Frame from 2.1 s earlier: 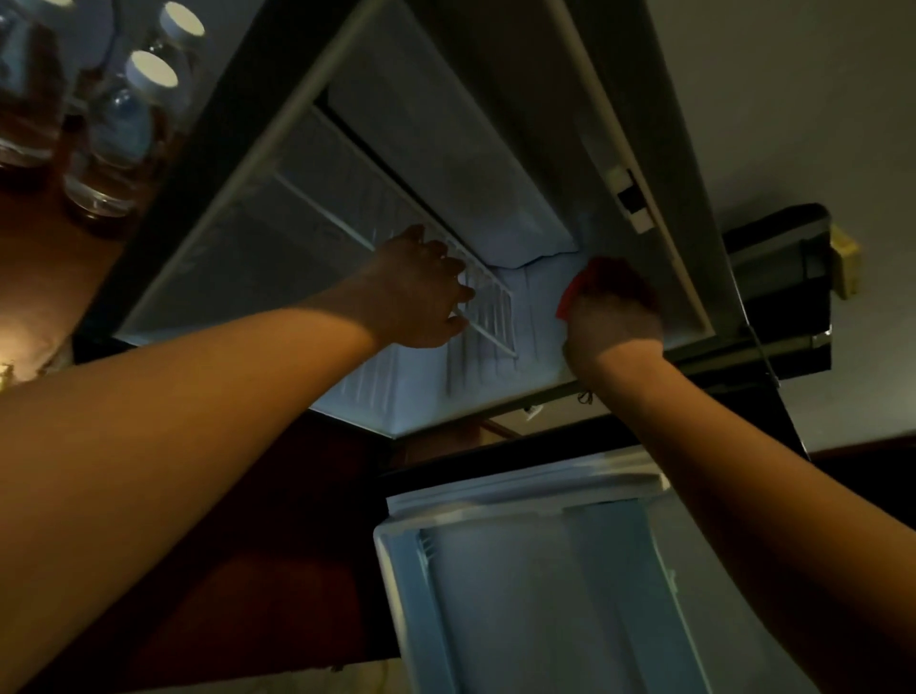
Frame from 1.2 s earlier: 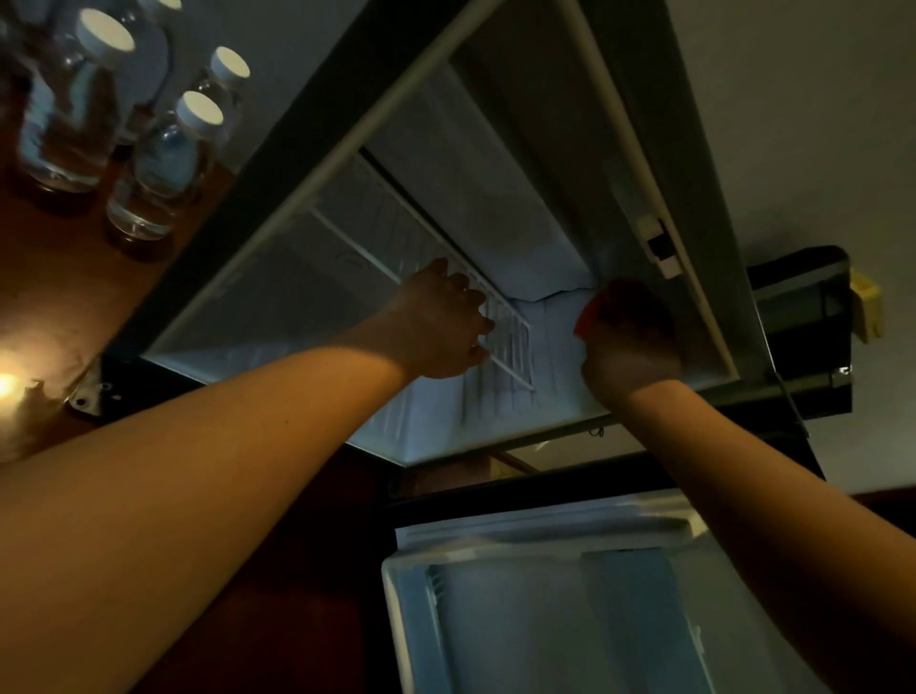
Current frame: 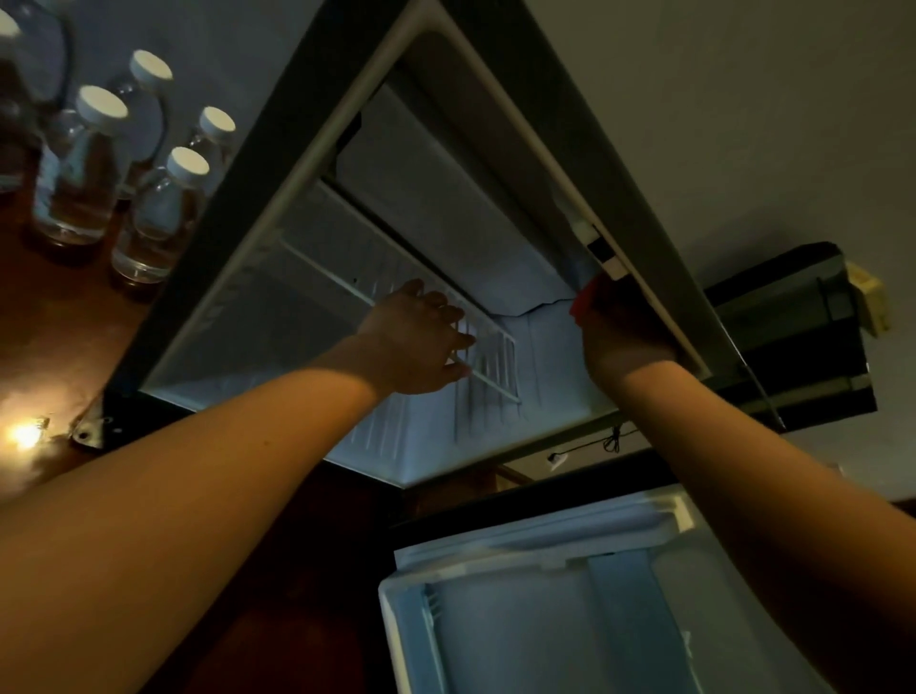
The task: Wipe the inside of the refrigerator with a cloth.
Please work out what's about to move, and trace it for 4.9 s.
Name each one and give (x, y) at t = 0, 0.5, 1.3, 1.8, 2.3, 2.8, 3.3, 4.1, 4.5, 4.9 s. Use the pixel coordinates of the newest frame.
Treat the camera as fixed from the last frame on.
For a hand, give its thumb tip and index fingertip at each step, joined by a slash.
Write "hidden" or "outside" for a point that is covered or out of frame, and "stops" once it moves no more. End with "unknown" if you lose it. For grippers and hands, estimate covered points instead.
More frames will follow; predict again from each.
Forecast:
red cloth: (591, 301) (559, 361) (558, 348) (568, 284) (570, 287) (561, 299) (572, 267) (557, 247) (564, 270) (510, 190)
left hand: (474, 364)/(477, 329) (467, 362)/(475, 329) (461, 362)/(474, 329) (439, 304)/(440, 264) (443, 301)/(438, 268) (418, 274)/(404, 274) (413, 254)/(392, 267) (407, 263)/(381, 261) (406, 265)/(379, 264) (402, 262)/(372, 274)
right hand: (579, 309)/(594, 294) (540, 421)/(546, 345) (535, 406)/(551, 355) (567, 278)/(583, 274) (536, 243)/(534, 239) (538, 245)/(517, 248) (548, 233)/(550, 233) (544, 232)/(543, 225) (539, 226)/(538, 222) (497, 180)/(486, 170)

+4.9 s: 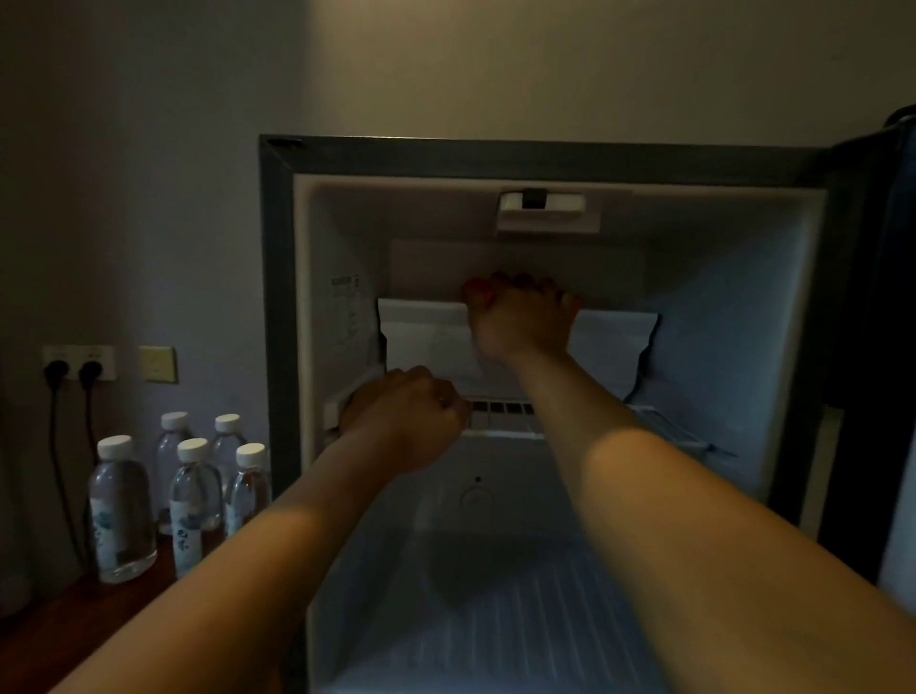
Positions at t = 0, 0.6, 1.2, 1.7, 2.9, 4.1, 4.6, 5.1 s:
red cloth: (508, 292) (519, 292) (490, 304) (414, 301) (466, 307) (550, 314) (552, 315) (582, 327)
left hand: (457, 391)/(443, 420) (455, 393)/(447, 415) (452, 393)/(439, 422) (454, 391)/(443, 415) (455, 390)/(449, 399) (458, 393)/(452, 401) (459, 392)/(451, 398) (465, 391)/(458, 391)
right hand: (487, 290)/(485, 299) (482, 285)/(489, 292) (495, 289)/(478, 285) (413, 289)/(410, 270) (446, 312)/(457, 295) (545, 326)/(544, 291) (538, 323)/(555, 286) (590, 339)/(610, 302)

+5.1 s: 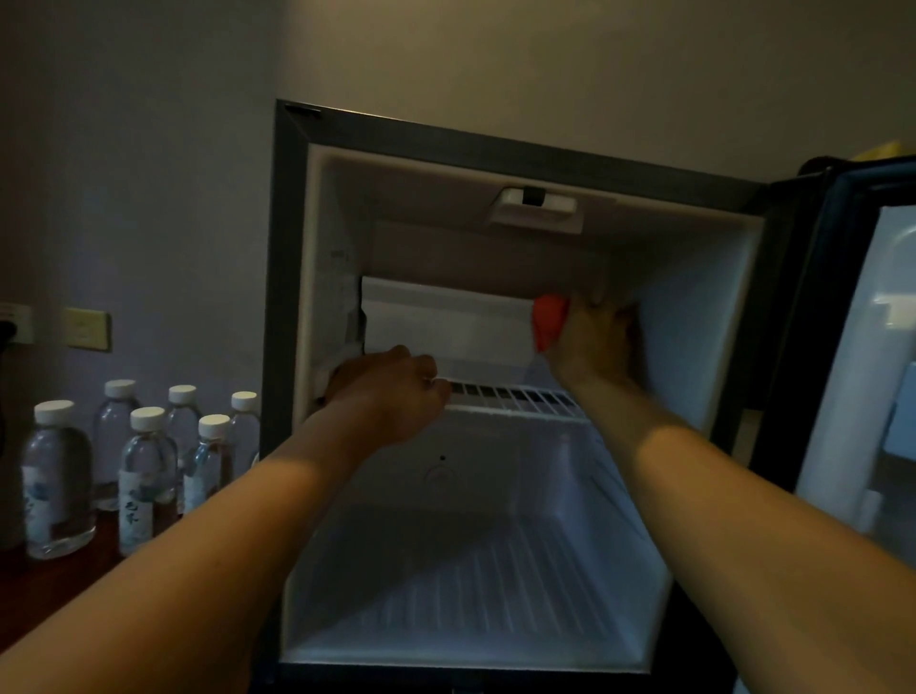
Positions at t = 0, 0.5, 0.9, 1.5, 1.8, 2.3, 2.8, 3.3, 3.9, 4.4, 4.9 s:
red cloth: (551, 321) (536, 346) (538, 348) (497, 358) (540, 353) (485, 331) (527, 355) (492, 354) (469, 349) (496, 355) (435, 350)
left hand: (446, 370)/(436, 371) (447, 373)/(433, 380) (445, 373)/(433, 381) (444, 372)/(430, 381) (440, 372)/(432, 384) (439, 370)/(429, 377) (441, 372)/(432, 378) (440, 372)/(429, 379) (442, 371)/(431, 377) (430, 384)/(429, 381) (323, 341)/(327, 259)
right hand: (558, 331)/(576, 300) (546, 331)/(553, 330) (542, 334)/(557, 338) (523, 351)/(522, 338) (543, 333)/(562, 340) (509, 340)/(508, 325) (541, 338)/(551, 334) (515, 340)/(518, 336) (498, 340)/(495, 328) (519, 352)/(516, 342) (461, 337)/(465, 327)

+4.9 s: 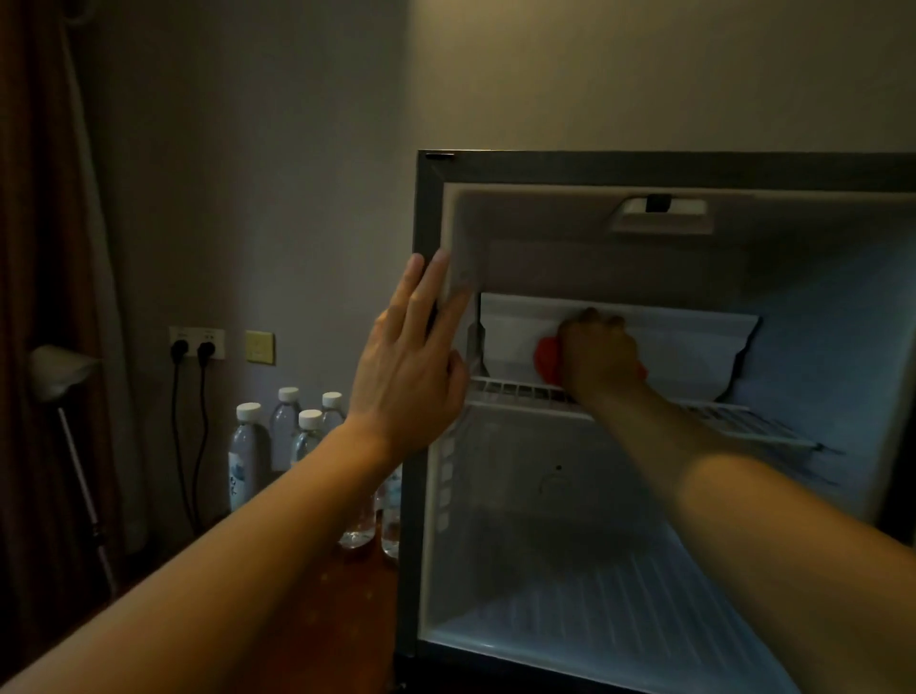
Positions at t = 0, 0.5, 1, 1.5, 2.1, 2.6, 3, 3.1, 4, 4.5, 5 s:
red cloth: (551, 359) (568, 359) (522, 354) (547, 359) (561, 371) (595, 374) (483, 354) (482, 352) (485, 336) (587, 348) (647, 373)
left hand: (453, 352)/(457, 280) (448, 350)/(452, 286) (463, 352)/(418, 276) (463, 356)/(424, 281) (465, 353)/(427, 282) (462, 357)/(425, 287) (464, 360)/(430, 287) (464, 360)/(428, 287) (464, 366)/(435, 294) stops
right hand: (578, 346)/(581, 336) (574, 341)/(593, 340) (544, 343)/(546, 335) (554, 349)/(563, 344) (554, 358)/(572, 357) (611, 365)/(610, 357) (484, 344)/(490, 347) (485, 341)/(495, 344) (501, 324)/(501, 322) (618, 345)/(612, 336) (658, 371)/(660, 360)

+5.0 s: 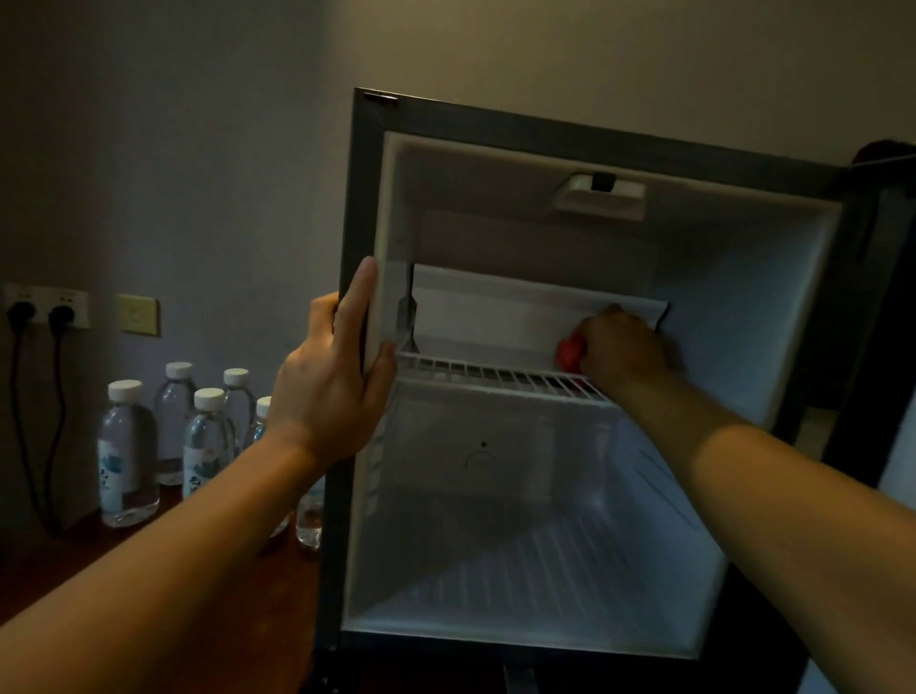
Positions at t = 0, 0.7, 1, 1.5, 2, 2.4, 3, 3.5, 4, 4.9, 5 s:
red cloth: (571, 353) (417, 328) (443, 333) (569, 345) (526, 304) (444, 435) (401, 405) (391, 410) (397, 413) (400, 424) (399, 423)
left hand: (397, 342)/(371, 260) (399, 340)/(368, 259) (399, 343)/(370, 262) (397, 343)/(370, 264) (397, 347)/(372, 268) (350, 432)/(353, 390) (346, 472)/(368, 467) (346, 473)/(364, 459) (343, 472)/(360, 463) stops
right hand: (581, 352)/(583, 341) (425, 307)/(439, 311) (456, 315)/(467, 313) (595, 338)/(594, 326) (529, 298)/(546, 280) (449, 423)/(458, 401) (408, 404)/(388, 413) (399, 406)/(369, 415) (415, 391)/(386, 398) (406, 369)/(378, 384) (401, 372)/(377, 385)

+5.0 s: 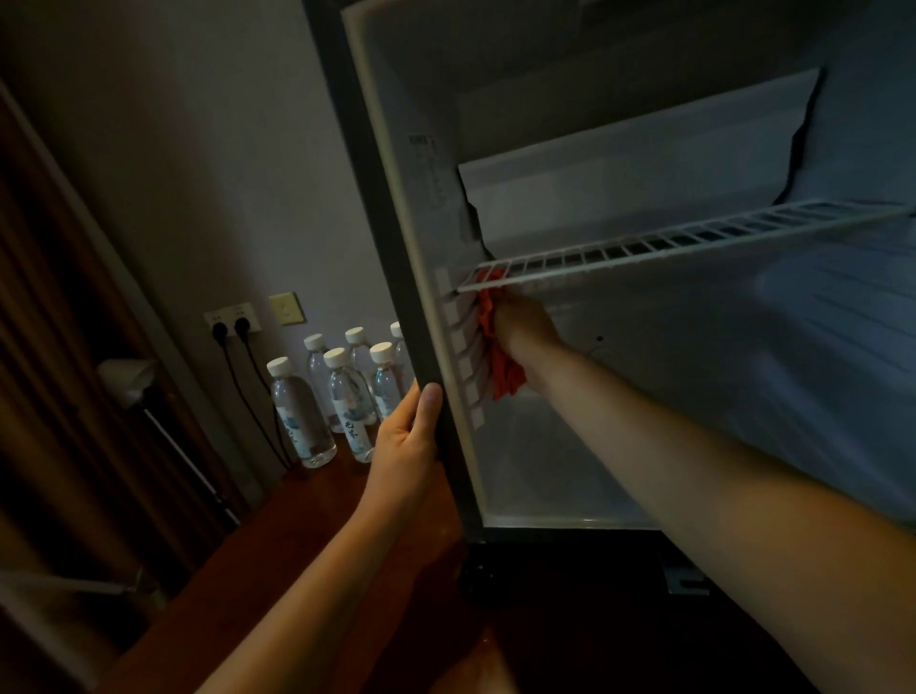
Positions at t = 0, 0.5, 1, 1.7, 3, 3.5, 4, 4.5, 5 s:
red cloth: (495, 336) (480, 349) (496, 335) (474, 353) (496, 351) (503, 350) (498, 366) (505, 355) (490, 375)
right hand: (480, 284)/(465, 306) (477, 307)/(449, 337) (477, 286)/(466, 308) (470, 313)/(444, 332) (489, 296)/(463, 323) (489, 290)/(474, 325) (488, 326)/(465, 344) (499, 326)/(492, 333) (484, 338)/(452, 362)

